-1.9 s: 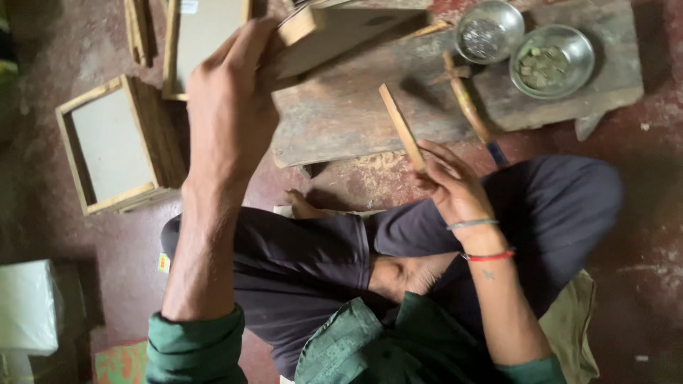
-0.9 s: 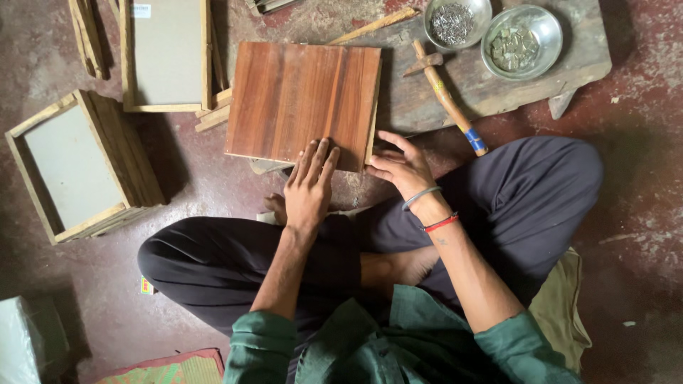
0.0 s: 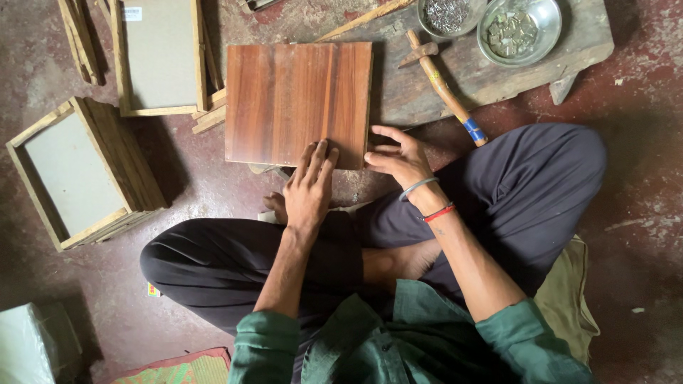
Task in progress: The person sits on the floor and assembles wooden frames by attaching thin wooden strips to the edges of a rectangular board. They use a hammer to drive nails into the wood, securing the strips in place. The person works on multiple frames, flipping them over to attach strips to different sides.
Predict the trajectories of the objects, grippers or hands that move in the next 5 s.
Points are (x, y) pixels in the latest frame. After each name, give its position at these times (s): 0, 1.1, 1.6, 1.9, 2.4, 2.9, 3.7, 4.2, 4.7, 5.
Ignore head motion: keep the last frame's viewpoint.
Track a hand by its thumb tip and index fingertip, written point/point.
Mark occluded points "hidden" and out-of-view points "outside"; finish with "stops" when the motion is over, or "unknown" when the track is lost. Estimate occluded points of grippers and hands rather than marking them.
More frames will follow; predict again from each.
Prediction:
reddish-brown wood-grain board: (298, 105) (301, 103) (300, 105) (298, 105) (302, 104) (308, 99) (302, 80) (284, 80) (293, 82) (295, 84)
left hand: (323, 172)/(331, 148) (322, 167)/(330, 149) (322, 168)/(329, 150) (318, 167)/(326, 150) (317, 165)/(326, 150) (338, 165)/(343, 164) (307, 163)/(314, 159) (277, 148)/(284, 144) (284, 149)/(290, 146) (285, 151)/(288, 146)
right hand: (369, 157)/(371, 128) (370, 153)/(362, 136) (367, 156)/(360, 136) (360, 157)/(356, 136) (361, 159)/(354, 148) (355, 157)/(346, 148) (406, 72)/(395, 56) (375, 101)/(370, 65) (380, 103)/(372, 67) (382, 95)/(378, 62)

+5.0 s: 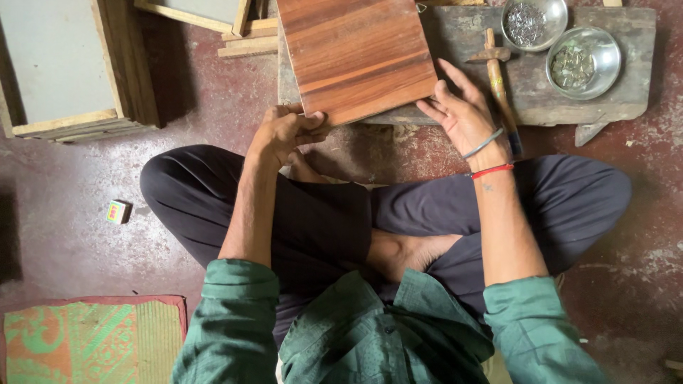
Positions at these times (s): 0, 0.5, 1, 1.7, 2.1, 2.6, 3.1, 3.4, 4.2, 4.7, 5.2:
reddish-brown wood-grain board: (355, 49) (359, 54) (359, 48) (370, 46) (378, 46) (376, 49) (373, 50) (373, 50) (367, 54) (363, 55) (371, 54)
thin wooden strip: hidden hidden hidden hidden hidden hidden hidden hidden hidden (369, 112) (374, 95)
left hand: (318, 113)/(318, 110) (323, 117)/(323, 112) (322, 110)/(325, 101) (318, 98)/(328, 86) (324, 100)/(334, 87) (328, 103)/(338, 92) (325, 101)/(335, 89) (323, 100)/(334, 87) (330, 118)/(303, 86) (360, 129)/(351, 117) (412, 98)/(411, 97)
right hand: (439, 89)/(438, 60) (434, 97)/(430, 83) (439, 91)/(432, 88) (463, 87)/(448, 76) (451, 80)/(462, 59) (457, 93)/(456, 83) (462, 91)/(458, 78) (453, 93)/(455, 73) (430, 110)/(443, 68) (432, 101)/(427, 82) (455, 87)/(436, 92)

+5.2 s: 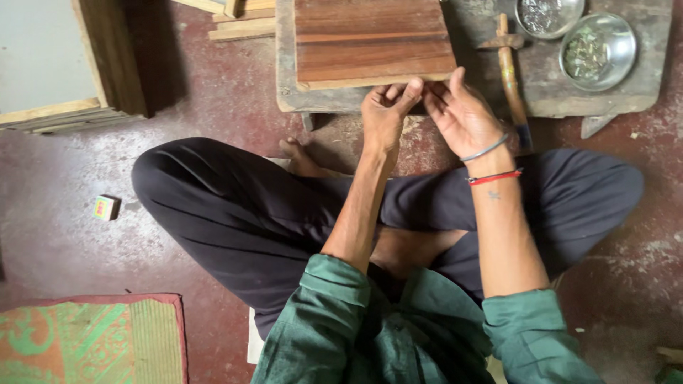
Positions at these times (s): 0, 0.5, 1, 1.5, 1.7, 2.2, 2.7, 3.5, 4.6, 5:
reddish-brown wood-grain board: (370, 34) (370, 35) (367, 41) (364, 41) (368, 40) (367, 37) (362, 39) (364, 42) (363, 47) (359, 49)
thin wooden strip: (374, 81) (372, 82) (372, 91) (368, 90) (372, 93) (366, 89) (365, 92) (362, 90) hidden hidden
left hand: (415, 84)/(413, 83) (414, 84)/(413, 81) (413, 90)/(412, 84) (407, 90)/(411, 87) (410, 92)/(412, 89) (411, 71)/(409, 84) (412, 72)/(412, 77) (406, 73)/(404, 84) (389, 87)/(391, 107) (381, 93)/(386, 114)
right hand: (462, 73)/(441, 77) (457, 74)/(439, 74) (453, 75)/(435, 81) (450, 78)/(432, 82) (453, 84)/(424, 78) (433, 85)/(423, 73) (427, 83)/(416, 74) (419, 83)/(413, 74) (431, 86)/(433, 79) (424, 92)/(429, 90)

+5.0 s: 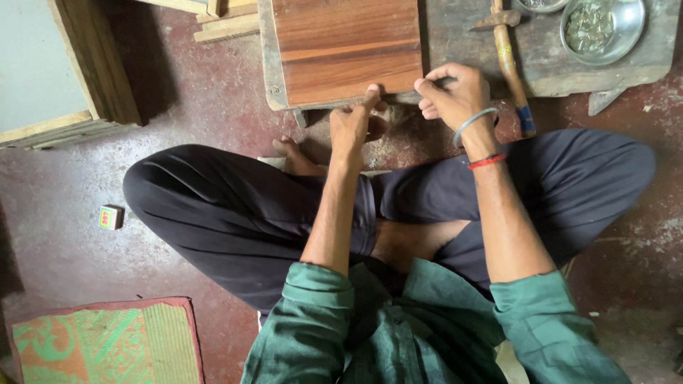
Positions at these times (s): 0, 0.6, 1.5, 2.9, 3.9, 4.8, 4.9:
wooden-handled hammer with blue tape: (508, 65) (508, 65) (508, 65) (508, 65) (509, 61) (445, 102) (449, 94)
left hand: (374, 88)/(382, 109) (359, 88)/(357, 101) (348, 80)/(348, 96) (408, 87)/(408, 71) (416, 87)/(404, 86) stops
right hand: (420, 83)/(425, 81) outside unknown

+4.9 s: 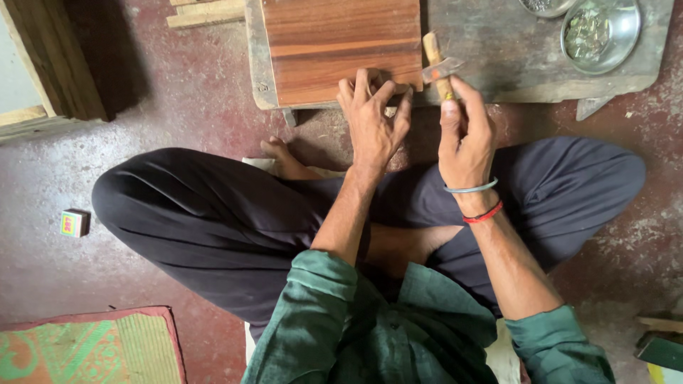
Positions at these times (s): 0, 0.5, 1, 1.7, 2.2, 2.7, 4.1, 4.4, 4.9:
wooden-handled hammer with blue tape: (450, 105) (442, 117) (446, 108) (453, 108) (446, 117) (445, 113) (476, 118) (461, 99) (463, 124)
left hand: (410, 97)/(399, 93) (411, 98)/(402, 93) (411, 97)/(402, 92) (408, 101)/(402, 92) (363, 106)/(372, 91) stops

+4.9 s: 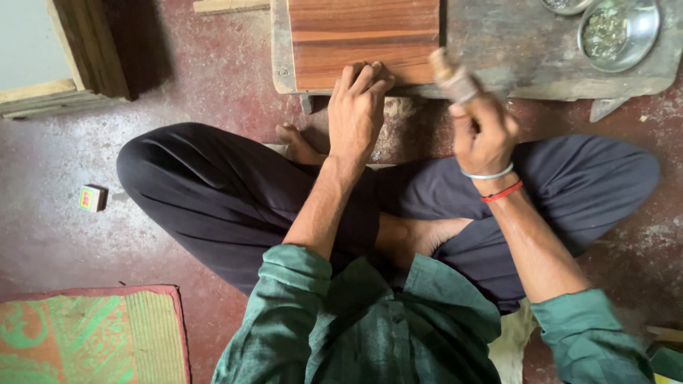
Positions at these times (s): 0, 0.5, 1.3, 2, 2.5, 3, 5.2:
reddish-brown wood-grain board: (365, 37) (365, 37) (365, 37) (382, 29) (388, 27) (387, 24) (395, 26)
wooden-handled hammer with blue tape: (476, 111) (459, 101) (504, 76) (519, 64) stops
left hand: (380, 93)/(388, 79) (381, 92)/(389, 77) (361, 92)/(378, 80) (326, 99)/(316, 68) (326, 96)/(334, 73) (325, 96)/(334, 72) (334, 85)/(339, 67)
right hand: (455, 100)/(463, 80) (445, 95)/(453, 71) (490, 75)/(505, 48) (425, 87)/(438, 56) (433, 78)/(440, 53) (436, 75)/(443, 55) unknown

